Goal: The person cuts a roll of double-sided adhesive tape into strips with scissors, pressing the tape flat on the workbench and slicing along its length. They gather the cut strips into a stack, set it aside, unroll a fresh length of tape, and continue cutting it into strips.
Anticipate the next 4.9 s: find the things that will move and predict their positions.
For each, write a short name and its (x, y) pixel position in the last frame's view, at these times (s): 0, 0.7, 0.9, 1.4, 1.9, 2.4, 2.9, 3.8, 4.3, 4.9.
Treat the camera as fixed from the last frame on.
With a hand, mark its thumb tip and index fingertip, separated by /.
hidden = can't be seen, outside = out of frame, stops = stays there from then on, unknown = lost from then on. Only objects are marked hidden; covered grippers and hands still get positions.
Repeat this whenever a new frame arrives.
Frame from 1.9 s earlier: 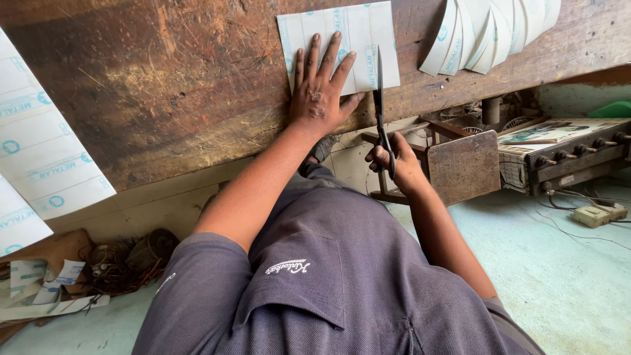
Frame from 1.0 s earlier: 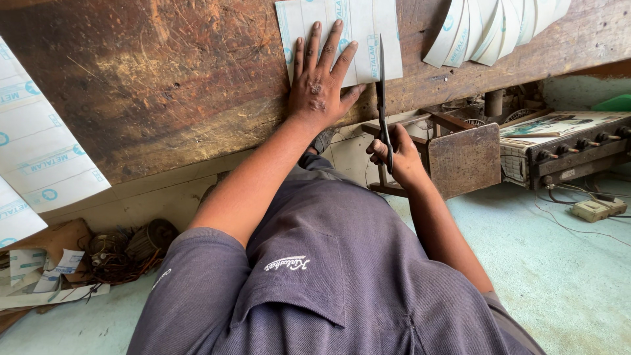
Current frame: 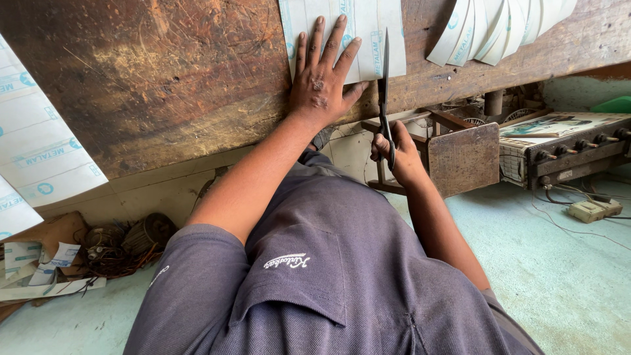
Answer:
black-handled scissors: (384, 99) (383, 101) (382, 102) (383, 89) (384, 76) (381, 77) (384, 49) (431, 37) (398, 130) (362, 112)
white sheet with blue print: (342, 36) (340, 38) (339, 37) (340, 36) (341, 36) (340, 36) (342, 34) (331, 37) stops
left hand: (364, 84)/(357, 38) (364, 82)/(356, 37) (364, 85)/(356, 38) (362, 83)/(356, 39) (364, 83)/(355, 40) (365, 83)/(355, 39) (365, 79)/(355, 39) (360, 81)/(351, 41) (337, 88)/(343, 50) (345, 88)/(345, 40)
right hand: (376, 136)/(380, 135) (375, 141)/(383, 142) (373, 143)/(382, 142) (380, 123)/(381, 127) (376, 108)/(383, 115) (372, 112)/(384, 117) (380, 80)/(380, 88) (424, 59)/(421, 68) (403, 167)/(401, 157) (355, 149)/(359, 148)

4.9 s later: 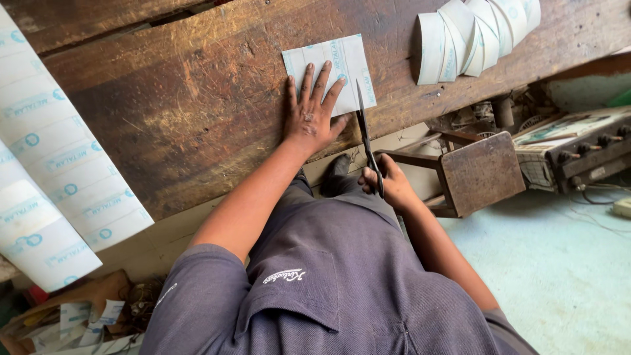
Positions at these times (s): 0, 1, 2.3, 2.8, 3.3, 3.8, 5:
black-handled scissors: (366, 136) (365, 129) (364, 132) (361, 112) (362, 112) (360, 96) (355, 80)
right hand: (365, 169)/(369, 168) (360, 165)/(366, 160) (361, 168)/(372, 169) (359, 139)/(367, 144) (357, 144)/(368, 146) (358, 121)/(365, 127) (352, 105)/(362, 111)

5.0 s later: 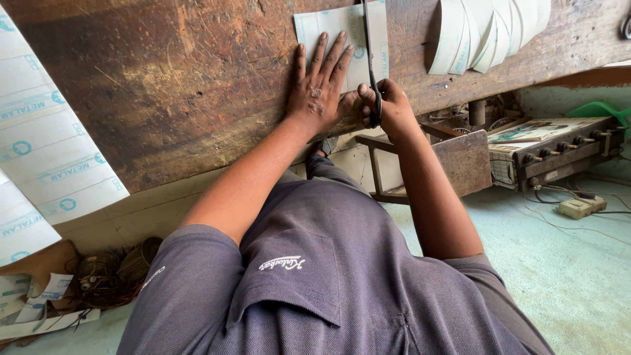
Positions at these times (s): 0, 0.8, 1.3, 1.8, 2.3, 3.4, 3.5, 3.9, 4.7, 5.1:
black-handled scissors: (370, 59) (436, 55) (420, 117) (411, 136) (389, 132) (381, 120) stops
white sheet with blue print: (341, 49) (330, 51) (334, 62) (355, 60) (367, 54) (379, 62) stops
white strip with blue print: hidden (458, 43) (460, 55) stops
left hand: (354, 93)/(348, 46) (349, 93)/(345, 50) (337, 99)/(305, 61) (341, 85)/(353, 59) (352, 77)/(357, 36) (358, 83)/(369, 44) stops
right hand: (364, 86)/(370, 94) (429, 66)/(427, 77) (425, 147)/(423, 146) (419, 164)/(412, 164) (393, 166)/(389, 164) (375, 155)/(373, 146) (376, 154)/(372, 146) (378, 155)/(374, 147) (372, 152)/(374, 151) (372, 153)/(375, 152)

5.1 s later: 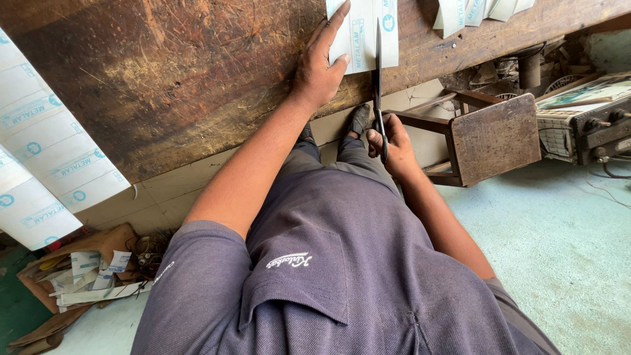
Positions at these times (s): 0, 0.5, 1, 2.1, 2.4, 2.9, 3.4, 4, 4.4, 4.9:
black-handled scissors: (378, 93) (377, 91) (381, 86) (384, 80) (382, 83) (381, 78) (393, 55) (403, 15) (410, 72) (379, 79)
white sheet with blue print: (362, 28) (361, 27) (363, 32) (362, 38) (362, 38) (358, 30) (374, 37) (374, 8) outside outside
white strip with blue print: hidden hidden hidden hidden hidden hidden hidden (418, 4) (409, 15) (409, 15)
left hand: (345, 56)/(346, 8) (345, 55)/(343, 9) (348, 63)/(347, 12) (350, 78)/(348, 24) (351, 78)/(347, 21) (350, 72)/(345, 13) (363, 74)/(365, 15) (368, 44)/outside (345, 18)/outside (364, 16)/outside
right hand: (368, 132)/(376, 129) (366, 132)/(377, 129) (375, 126)/(381, 127) (373, 120)/(383, 118) (371, 120)/(384, 118) (373, 110)/(378, 107) (385, 91)/(383, 90) (391, 52)/(397, 57) (412, 111)/(408, 107) (378, 140)/(373, 117)

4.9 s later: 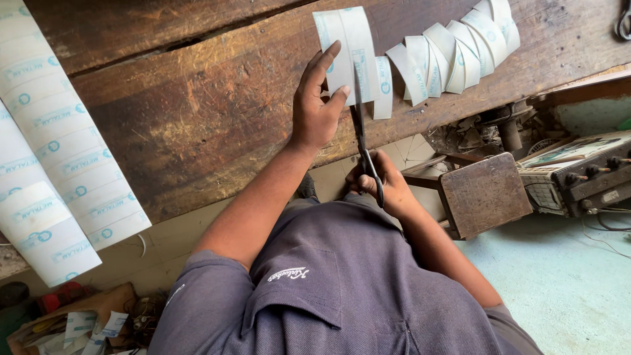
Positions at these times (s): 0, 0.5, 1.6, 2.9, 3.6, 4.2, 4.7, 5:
black-handled scissors: (361, 133) (357, 136) (363, 132) (370, 127) (369, 124) (370, 120) stops
white sheet with blue print: (347, 56) (342, 61) (347, 60) (359, 69) (359, 74) (362, 70) (363, 66) (366, 65)
left hand: (344, 89)/(337, 46) (342, 92)/(329, 49) (345, 92)/(333, 50) (355, 108)/(347, 63) (354, 114)/(347, 68) (358, 110)/(350, 64) (362, 104)/(355, 58) (354, 85)/(344, 41)
right hand: (362, 179)/(360, 163) (356, 184)/(357, 165) (356, 179)/(365, 166) (363, 176)/(370, 162) (362, 172)/(368, 158) (361, 167)/(372, 160) (361, 166)/(375, 160) (364, 166)/(378, 160)

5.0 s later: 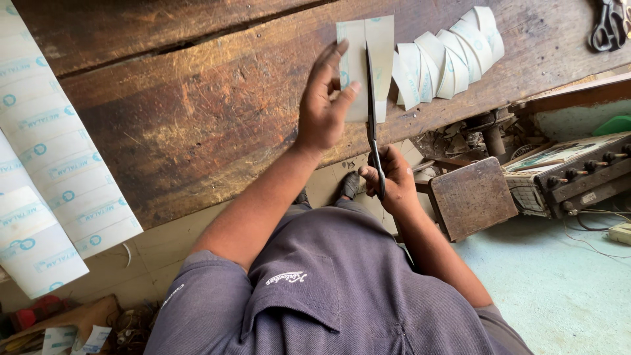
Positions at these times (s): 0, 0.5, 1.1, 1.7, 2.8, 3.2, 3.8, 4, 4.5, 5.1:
black-handled scissors: (373, 122) (377, 130) (384, 114) (382, 99) (530, 32) stops
white sheet with blue print: (365, 68) (367, 86) (373, 94) (373, 86) (368, 89) (376, 81) (391, 74) (376, 85) (375, 84) (382, 85)
white strip with blue print: (405, 79) (405, 79) (405, 79) (405, 79) (405, 79) (405, 79) (402, 92) (397, 91) hidden hidden
left hand: (353, 88)/(343, 45) (361, 93)/(357, 49) (369, 101)/(368, 59) (371, 88)/(368, 56) (376, 86)/(352, 61) (386, 79)/(367, 64) (400, 70)/(383, 38) (381, 80)/(364, 54) (371, 82)/(370, 77) (384, 82)/(383, 64)
right hand: (361, 167)/(374, 162) (369, 161)/(368, 151) (370, 151)/(371, 145) (372, 127)/(378, 131) (528, 53)/(531, 42) (430, 89)/(437, 75) (406, 81)/(409, 61) (403, 84)/(410, 66) (391, 86)/(403, 69) (397, 91)/(404, 83)

